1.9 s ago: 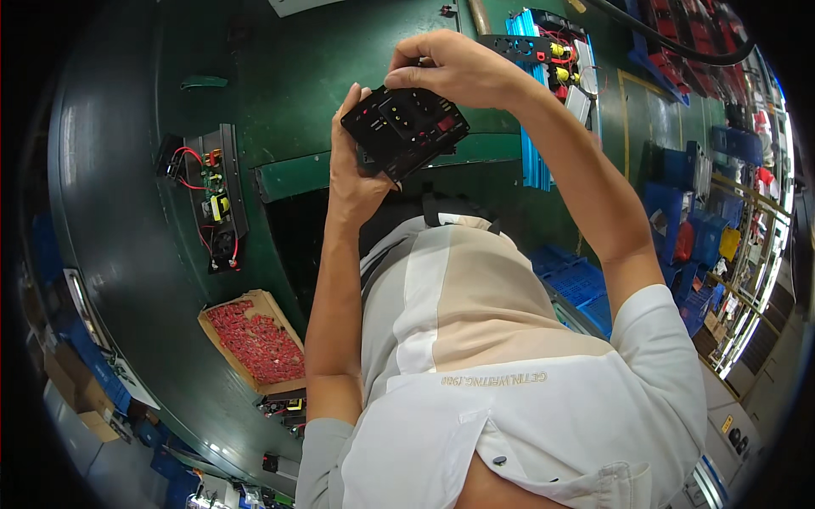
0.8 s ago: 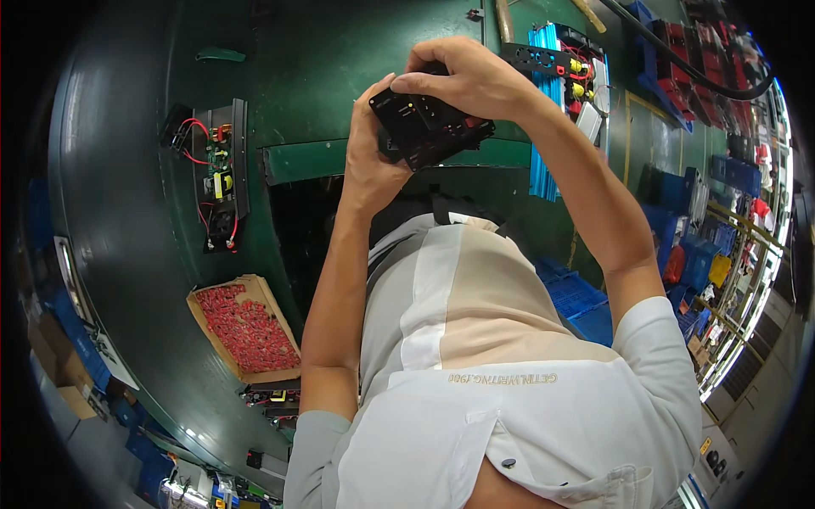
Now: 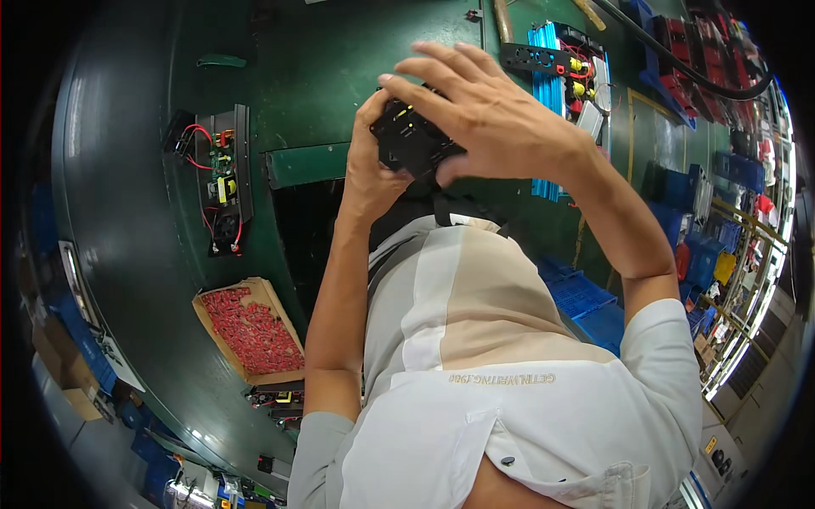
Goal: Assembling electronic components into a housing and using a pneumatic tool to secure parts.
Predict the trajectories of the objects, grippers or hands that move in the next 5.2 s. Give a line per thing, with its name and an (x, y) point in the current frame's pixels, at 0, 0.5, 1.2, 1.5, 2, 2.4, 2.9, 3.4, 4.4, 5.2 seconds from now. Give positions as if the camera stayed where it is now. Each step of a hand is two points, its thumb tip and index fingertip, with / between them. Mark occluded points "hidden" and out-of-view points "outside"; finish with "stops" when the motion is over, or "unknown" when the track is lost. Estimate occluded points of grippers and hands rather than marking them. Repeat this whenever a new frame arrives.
black power inverter housing with wired socket panel: (413, 140) (416, 141) (416, 186) (419, 194) (419, 194) (421, 193) (418, 189) (427, 115) (432, 105) (423, 158)
left hand: (437, 164)/(393, 90) (430, 172)/(390, 103) (415, 265)/(406, 237) (411, 267)/(400, 235) (411, 273)/(399, 237) (417, 277)/(409, 245) (415, 267)/(402, 233) (429, 156)/(382, 84) (452, 152)/(385, 69) (433, 230)/(418, 191)
right hand: (448, 164)/(389, 82) (451, 164)/(389, 95) (459, 267)/(442, 235) (463, 235)/(455, 210) (467, 245)/(451, 235) (463, 244)/(454, 233) (471, 238)/(450, 223) (403, 97)/(399, 83) (428, 74)/(434, 75) (474, 245)/(473, 221)

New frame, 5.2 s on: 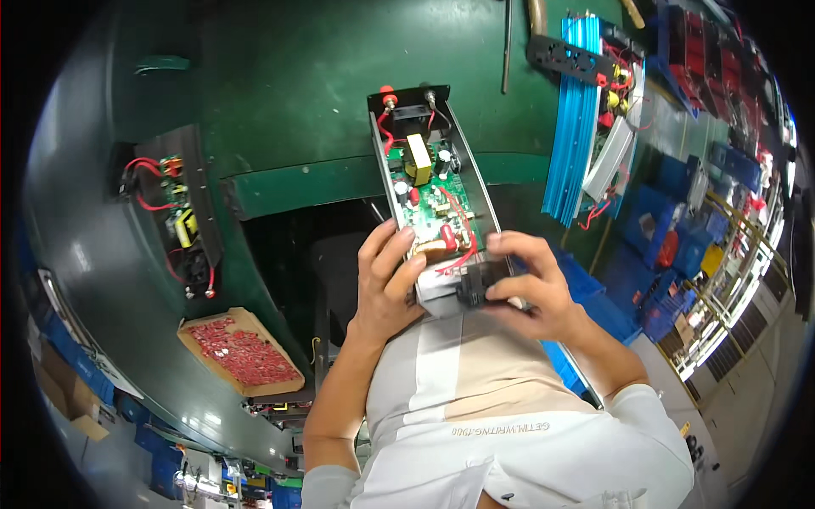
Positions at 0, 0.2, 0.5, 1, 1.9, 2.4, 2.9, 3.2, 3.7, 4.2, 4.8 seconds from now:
left hand: (436, 276)/(425, 257) (435, 282)/(428, 270) (437, 284)/(428, 271) (439, 287)/(429, 272) (435, 286)/(427, 274) (434, 284)/(426, 273) (434, 284)/(424, 270) (434, 287)/(421, 273) stops
right hand: (484, 310)/(488, 293) (490, 317)/(490, 305) (494, 323)/(492, 321) (491, 321)/(489, 310) (490, 324)/(492, 316) (490, 326)/(491, 315) (486, 328)/(490, 308) (485, 326)/(496, 302) (486, 330)/(495, 307) stops

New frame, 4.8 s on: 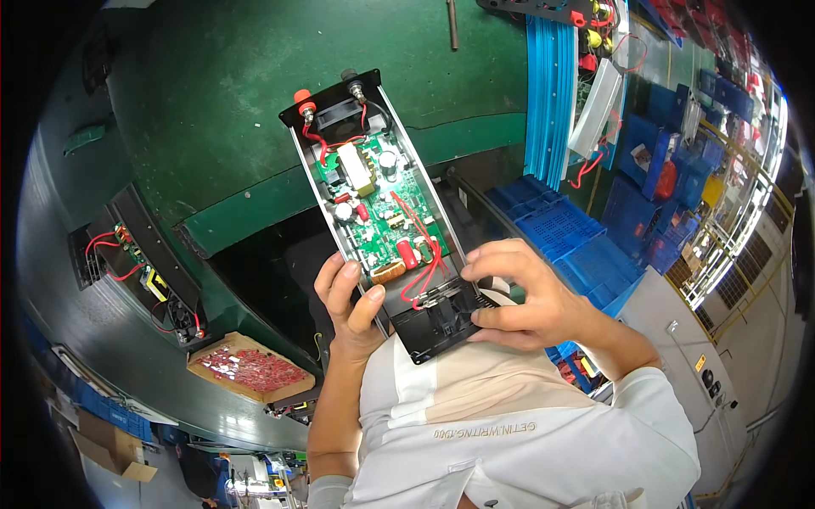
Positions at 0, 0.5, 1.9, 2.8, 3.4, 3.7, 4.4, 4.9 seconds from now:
black power inverter housing with wired socket panel: (376, 211) (379, 211) (378, 172) (362, 152) (340, 150) (317, 129) (346, 128) (345, 127)
left hand: (407, 288)/(383, 290) (402, 285)/(389, 289) (428, 260)/(272, 101) (373, 188)/(264, 101) (374, 183)/(250, 104) (346, 162)/(231, 93) (380, 167)/(251, 86) (376, 166)/(249, 92)
right hand: (474, 339)/(478, 319) (479, 333)/(481, 317) (365, 116)/(398, 65) (374, 92)/(392, 59) (332, 84)/(370, 62) (305, 55)/(339, 40) (345, 54)/(364, 42) (341, 64)/(359, 46)

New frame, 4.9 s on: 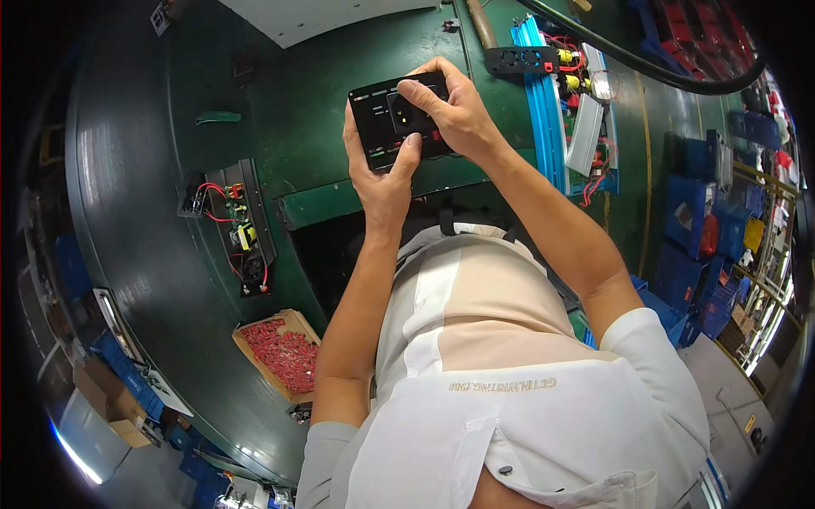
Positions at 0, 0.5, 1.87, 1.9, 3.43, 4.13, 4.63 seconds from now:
left hand: (415, 140)/(358, 104) (413, 141)/(357, 110) (408, 148)/(390, 80) (409, 148)/(391, 81) (401, 144)/(396, 81) (403, 139)/(399, 76) (401, 143)/(395, 82)
right hand: (399, 88)/(408, 86) (400, 90)/(407, 88) (286, 274)/(273, 288) (290, 256)/(274, 270) (295, 263)/(276, 268) (308, 197)/(287, 209) (292, 249)/(276, 260)

